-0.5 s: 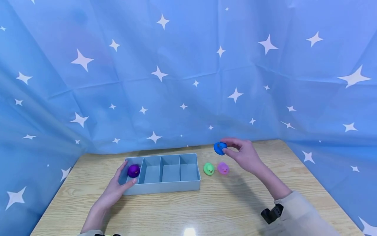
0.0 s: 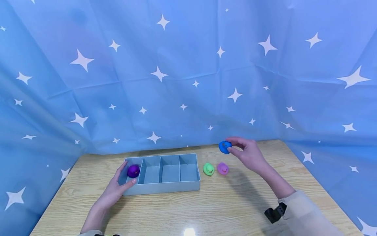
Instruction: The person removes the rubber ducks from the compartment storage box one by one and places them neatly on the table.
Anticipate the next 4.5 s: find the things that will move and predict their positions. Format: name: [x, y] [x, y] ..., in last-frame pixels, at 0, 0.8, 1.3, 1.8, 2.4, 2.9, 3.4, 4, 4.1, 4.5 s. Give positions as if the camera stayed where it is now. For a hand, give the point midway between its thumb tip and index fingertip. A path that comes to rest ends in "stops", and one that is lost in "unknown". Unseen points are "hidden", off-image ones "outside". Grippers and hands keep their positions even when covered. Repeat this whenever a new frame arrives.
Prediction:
blue rubber duck: [225, 147] [228, 154] [233, 160] [238, 164] [237, 168] stops
right hand: [232, 145] [234, 153] [239, 159] [242, 162] [242, 166] stops

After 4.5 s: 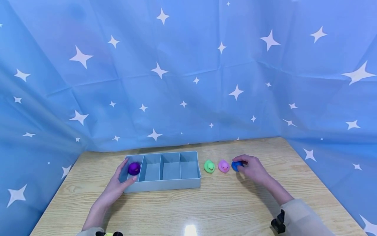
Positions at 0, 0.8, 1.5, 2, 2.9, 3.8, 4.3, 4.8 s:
right hand: [240, 164] [232, 157] [214, 156] [201, 160] [186, 165] [173, 161] [159, 163] [145, 163]

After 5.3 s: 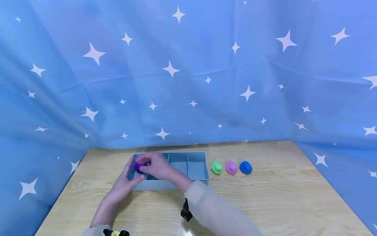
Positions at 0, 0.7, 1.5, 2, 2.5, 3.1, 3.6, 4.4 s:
right hand: [142, 165] [142, 169] [143, 167] [143, 166] [143, 167] [141, 171] [141, 169] [150, 161]

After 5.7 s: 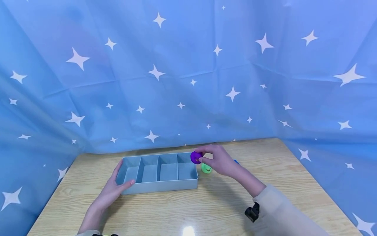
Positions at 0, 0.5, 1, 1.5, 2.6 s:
purple rubber duck: [196, 157] [203, 156] [213, 155] [229, 155] [250, 166]
right hand: [201, 157] [208, 155] [218, 155] [235, 155] [256, 166]

